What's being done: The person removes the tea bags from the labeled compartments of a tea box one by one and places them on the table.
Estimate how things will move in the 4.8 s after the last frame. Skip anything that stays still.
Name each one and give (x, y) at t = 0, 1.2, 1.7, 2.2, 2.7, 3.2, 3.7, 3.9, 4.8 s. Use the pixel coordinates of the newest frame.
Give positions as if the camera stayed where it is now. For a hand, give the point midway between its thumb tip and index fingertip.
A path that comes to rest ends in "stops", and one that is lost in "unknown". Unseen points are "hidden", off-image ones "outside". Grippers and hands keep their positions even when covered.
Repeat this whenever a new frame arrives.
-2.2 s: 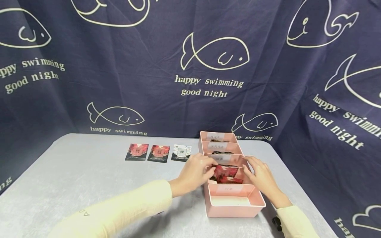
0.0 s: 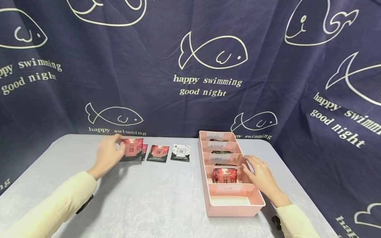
red tea bag: (132, 150) (113, 151) (113, 151) (114, 155) stops
left hand: (126, 142) (106, 144) (104, 143) (108, 143) (119, 142) (146, 148) (169, 156) (178, 160) (216, 169)

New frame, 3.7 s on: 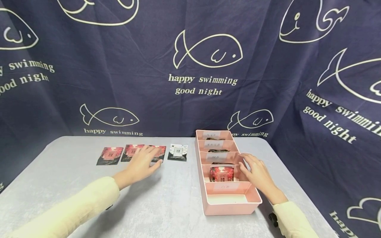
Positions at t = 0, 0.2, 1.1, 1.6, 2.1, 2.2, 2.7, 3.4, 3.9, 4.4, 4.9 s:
red tea bag: (221, 175) (221, 175) (221, 175) (221, 175) (224, 174) (224, 174) (225, 174) (225, 175) (226, 177) (225, 176) (221, 166)
left hand: (165, 156) (175, 159) (212, 168) (220, 172) (221, 174) (222, 174) (223, 174) (224, 173) (223, 177) (223, 171) (218, 156)

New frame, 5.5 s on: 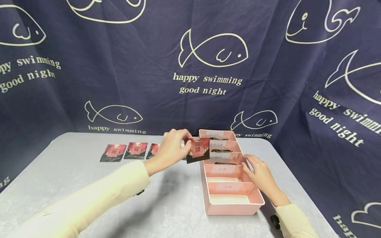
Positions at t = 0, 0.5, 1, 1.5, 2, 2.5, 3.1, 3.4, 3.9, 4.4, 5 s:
red tea bag: (198, 151) (183, 164) (181, 172) (181, 172) (178, 172) stops
left hand: (194, 142) (180, 156) (178, 164) (179, 163) (179, 160) (192, 155) (213, 160) (218, 163) (220, 165) stops

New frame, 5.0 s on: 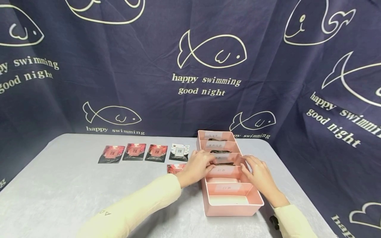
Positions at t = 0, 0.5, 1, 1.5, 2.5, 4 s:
green tea bag: (223, 164) (223, 162) (221, 158) (218, 150) (169, 157) (153, 173)
left hand: (219, 166) (218, 161) (216, 154) (214, 144) (165, 149) (150, 164)

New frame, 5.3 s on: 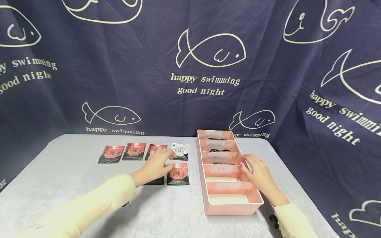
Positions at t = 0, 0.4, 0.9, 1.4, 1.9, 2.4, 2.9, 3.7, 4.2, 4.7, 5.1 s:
green tea bag: (221, 163) (221, 163) (221, 163) (221, 163) (222, 163) (222, 163) (222, 161) (217, 150) (195, 151) (165, 154) (146, 161)
left hand: (178, 161) (197, 164) (214, 162) (218, 164) (219, 165) (218, 165) (218, 160) (211, 146) (190, 147) (160, 150) (141, 153)

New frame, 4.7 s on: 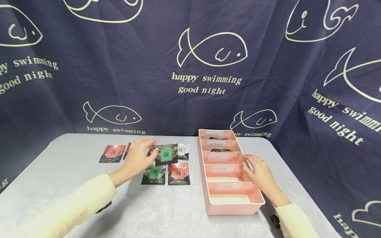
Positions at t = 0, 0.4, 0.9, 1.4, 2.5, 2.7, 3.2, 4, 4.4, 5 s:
green tea bag: (166, 154) (147, 160) (132, 165) (130, 170) stops
left hand: (161, 150) (142, 153) (127, 157) (126, 162) (133, 157) (142, 156) (172, 157) (204, 151) (214, 148) (216, 151)

